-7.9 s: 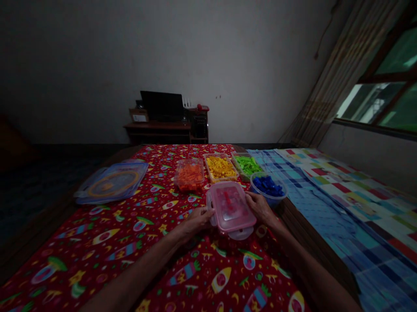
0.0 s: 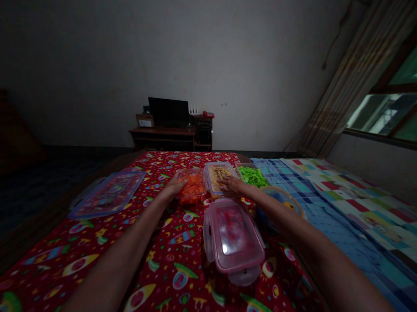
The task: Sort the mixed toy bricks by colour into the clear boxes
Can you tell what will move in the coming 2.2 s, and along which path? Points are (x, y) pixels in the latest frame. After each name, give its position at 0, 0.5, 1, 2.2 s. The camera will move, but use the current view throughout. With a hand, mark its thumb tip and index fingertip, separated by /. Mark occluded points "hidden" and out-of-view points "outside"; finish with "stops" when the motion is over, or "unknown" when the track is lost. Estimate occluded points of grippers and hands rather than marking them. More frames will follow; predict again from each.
left hand: (190, 180)/(185, 171) (168, 177)/(162, 171) (139, 216)/(144, 213) (214, 210)/(210, 200)

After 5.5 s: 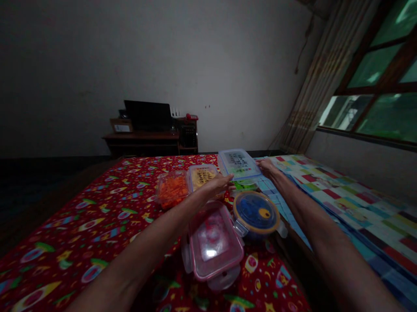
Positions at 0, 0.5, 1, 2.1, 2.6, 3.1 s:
clear pale-blue lid with lettering: (239, 164) (239, 173) (238, 176) stops
right hand: (252, 164)/(249, 165) (254, 174)/(249, 172) unknown

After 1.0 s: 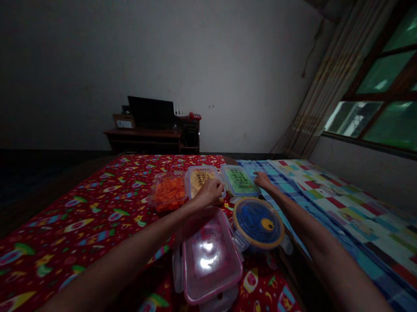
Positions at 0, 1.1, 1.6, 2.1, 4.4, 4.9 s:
left hand: (225, 187)/(222, 194) (174, 229)/(171, 245) (169, 226)/(169, 237) (170, 226)/(170, 238) (152, 218)/(152, 204) (157, 261)/(169, 241)

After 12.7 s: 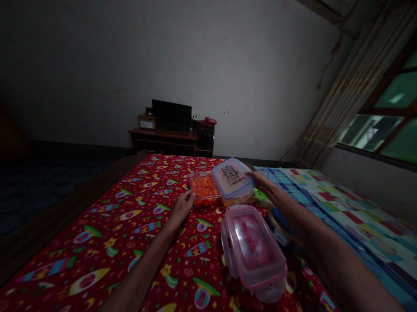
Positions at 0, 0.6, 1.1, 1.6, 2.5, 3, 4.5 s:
pink rectangular lid: (254, 245) (254, 245) (254, 245) (254, 245) (257, 242) (255, 240) (134, 208)
round yellow-rimmed lid: (284, 221) (284, 221) (288, 220) (290, 220) (291, 214) hidden hidden
clear blue-rimmed lid with lettering: (233, 177) (206, 159) (144, 204) (139, 202) (141, 209) stops
clear pale-blue lid with lettering: (235, 179) (207, 163) (141, 203) (137, 202) (137, 211) stops
left hand: (195, 193)/(196, 191) (194, 173)/(199, 171) (122, 203)/(131, 198) (126, 187)/(125, 187) (236, 226)/(229, 233) (235, 229)/(234, 223) (158, 204)/(166, 194)
right hand: (244, 172)/(244, 174) (223, 177)/(219, 174) (252, 201)/(246, 187) (297, 211)/(300, 222) (308, 205)/(303, 208) unknown

